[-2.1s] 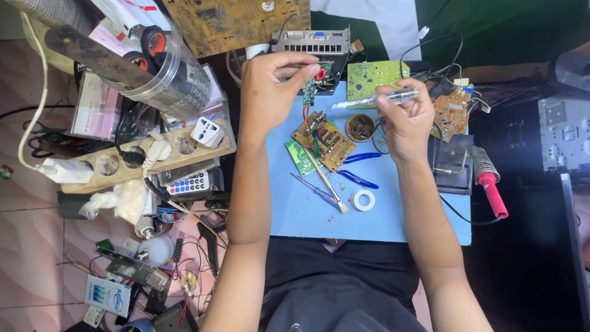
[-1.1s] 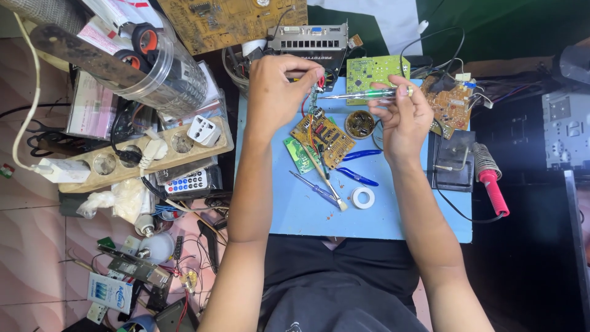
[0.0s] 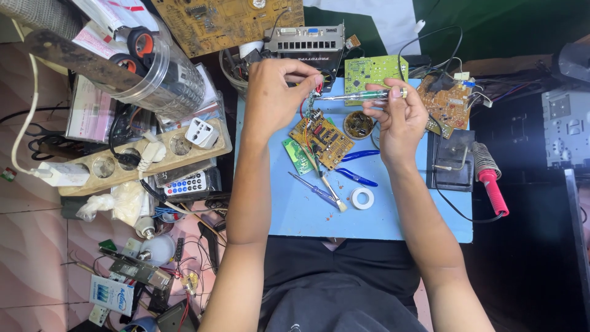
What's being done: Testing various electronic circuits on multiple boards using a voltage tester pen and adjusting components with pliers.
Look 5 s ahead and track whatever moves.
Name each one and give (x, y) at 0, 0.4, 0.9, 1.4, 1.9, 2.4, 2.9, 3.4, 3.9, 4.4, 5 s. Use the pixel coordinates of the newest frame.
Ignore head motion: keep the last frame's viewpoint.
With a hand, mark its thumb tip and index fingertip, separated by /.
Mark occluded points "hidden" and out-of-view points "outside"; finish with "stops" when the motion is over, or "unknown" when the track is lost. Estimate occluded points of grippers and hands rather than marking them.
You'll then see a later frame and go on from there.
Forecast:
left hand: (320, 76)/(321, 78) (321, 77)/(323, 79) (319, 73)/(321, 75) (313, 73)/(316, 74) (313, 74)/(315, 75) (308, 68)/(310, 70) (311, 69)/(313, 70) (308, 67)/(310, 67) (309, 68)/(311, 69) stops
right hand: (394, 90)/(384, 83) (393, 92)/(386, 88) (393, 93)/(384, 89) (376, 96)/(385, 87) (379, 97)/(387, 93) (379, 96)/(386, 94) (377, 97)/(383, 93) (384, 95)/(386, 92) (377, 96)/(380, 95) stops

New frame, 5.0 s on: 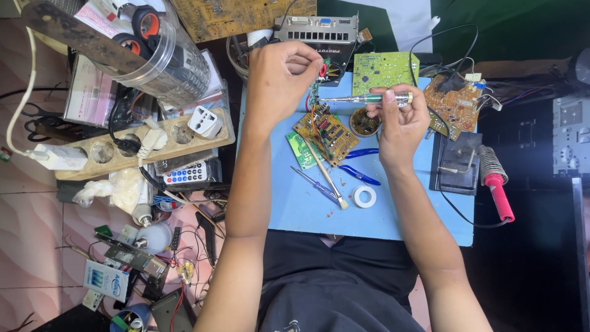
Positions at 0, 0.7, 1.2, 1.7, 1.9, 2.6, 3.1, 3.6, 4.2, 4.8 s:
clear voltage tester pen: (369, 99) (368, 99) (367, 99) (368, 99) (368, 99) (367, 99) (368, 99) (369, 99) (365, 97) (356, 96)
right hand: (388, 92)/(390, 91) (387, 91)/(388, 93) (386, 90)/(387, 92) (387, 91)/(386, 93) (387, 91)/(388, 93) (386, 95)/(391, 94) (387, 95)/(393, 93) (387, 94)/(392, 92) (383, 94)/(386, 79) (372, 99)/(377, 88)

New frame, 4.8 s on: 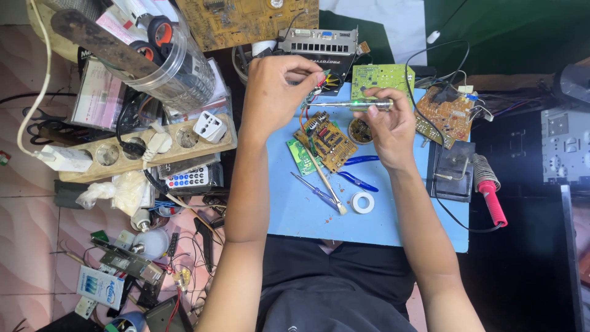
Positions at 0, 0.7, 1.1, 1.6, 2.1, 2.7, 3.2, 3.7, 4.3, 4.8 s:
clear voltage tester pen: (355, 104) (356, 104) (359, 103) (369, 98) (383, 120) (416, 110) (369, 105) (374, 101) (371, 101) (367, 97)
small green circuit board with red socket: (320, 85) (318, 83) (321, 84) (323, 82) (335, 96) (334, 90) hidden hidden hidden (332, 103)
left hand: (322, 74)/(325, 74) (323, 72)/(320, 69) (324, 71)/(324, 73) (322, 71)/(324, 70) (333, 90)/(340, 84) (340, 109)/(337, 86) (360, 127)/(368, 92) (367, 114)/(377, 96) (365, 113)/(376, 93) (360, 108)/(370, 91)
right hand: (370, 108)/(376, 97) (371, 107)/(374, 99) (379, 101)/(382, 95) (392, 97)/(395, 93) (392, 107)/(406, 102) (402, 109)/(413, 93) (362, 111)/(374, 99) (477, 165)/(485, 166) (491, 207)/(505, 208) (498, 214)/(509, 220)

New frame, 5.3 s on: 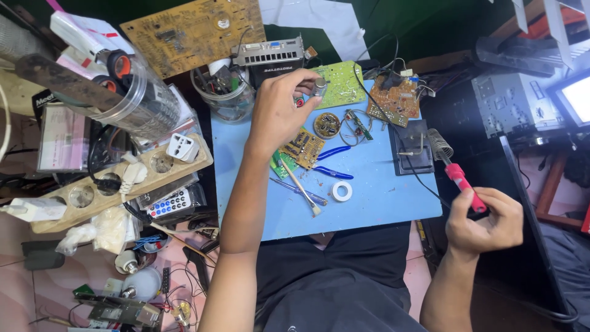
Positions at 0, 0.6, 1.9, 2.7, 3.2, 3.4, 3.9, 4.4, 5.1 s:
clear voltage tester pen: (320, 87) (304, 79) (314, 82) (300, 78) (299, 76) (299, 81) (304, 82) (300, 77) (309, 74)
soldering iron with pink handle: (460, 183) (483, 181) (388, 115) (394, 118) (389, 117) (390, 117) (391, 117) (415, 121) (482, 187)
left hand: (319, 99)/(320, 80) (306, 84)/(295, 60) (307, 86)/(306, 51) (301, 82)/(290, 51) (301, 78)/(292, 49) (296, 82)/(294, 54) (301, 82)/(297, 56) (297, 80)/(294, 52) (310, 81)/(307, 53)
right hand: (474, 185)/(478, 196) (541, 210)/(537, 204) (424, 116)/(428, 112) (437, 115)/(435, 111) (431, 115)/(430, 111) (434, 115)/(432, 111) (435, 114)/(433, 111) (460, 125)/(459, 124) (520, 204)/(520, 208)

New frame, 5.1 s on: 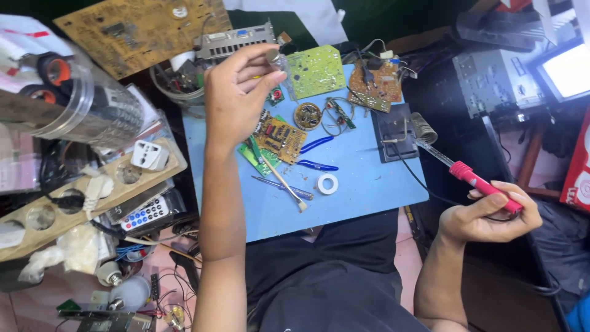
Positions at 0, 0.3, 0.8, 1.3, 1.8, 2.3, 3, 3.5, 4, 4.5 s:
clear voltage tester pen: (281, 67) (277, 67) (280, 65) (278, 70) (272, 72) (274, 69) (292, 79) (320, 52) (323, 55) (315, 55)
soldering iron with pink handle: (470, 177) (476, 176) (441, 147) (432, 139) (431, 140) (434, 138) stops
left hand: (282, 75)/(277, 44) (281, 75)/(272, 45) (284, 75)/(275, 43) (280, 76)/(271, 45) (277, 77)/(267, 47) (279, 75)/(267, 45) (299, 90)/(290, 72) (273, 95)/(260, 87) (262, 107)/(257, 101) (259, 99)/(262, 101)
right hand: (510, 194)/(510, 196) (522, 201)/(519, 198) (450, 157)/(459, 156) (436, 144)/(443, 145) (422, 149)/(447, 134) (442, 139)/(442, 131) (292, 116)/(301, 87) (312, 60)/(321, 49) (313, 57)/(324, 51) (313, 59)/(312, 47)

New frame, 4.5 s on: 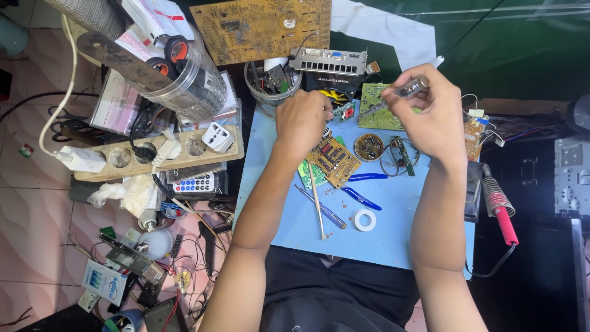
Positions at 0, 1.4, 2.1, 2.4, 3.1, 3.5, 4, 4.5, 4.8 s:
clear voltage tester pen: (396, 95) (399, 86) (399, 82) (397, 85) (390, 92) (393, 92) (392, 92) (391, 93) (387, 92)
small green circuit board with red socket: (343, 112) (359, 129) (359, 131) (358, 128) (353, 122) (354, 121) (354, 122) stops
left hand: (326, 116)/(329, 119) (346, 120)/(344, 124) (345, 119)/(343, 126) (346, 120)/(343, 125) (342, 114)/(342, 117) (342, 112)/(342, 114) (343, 113)/(343, 115) (343, 115)/(342, 116) (342, 115)/(340, 121)
right hand: (393, 98)/(396, 86) (392, 75)/(418, 61) (392, 73)/(413, 59) (395, 76)/(413, 45) (399, 88)/(401, 66) (403, 89)/(408, 68) (401, 89)/(405, 65) stops

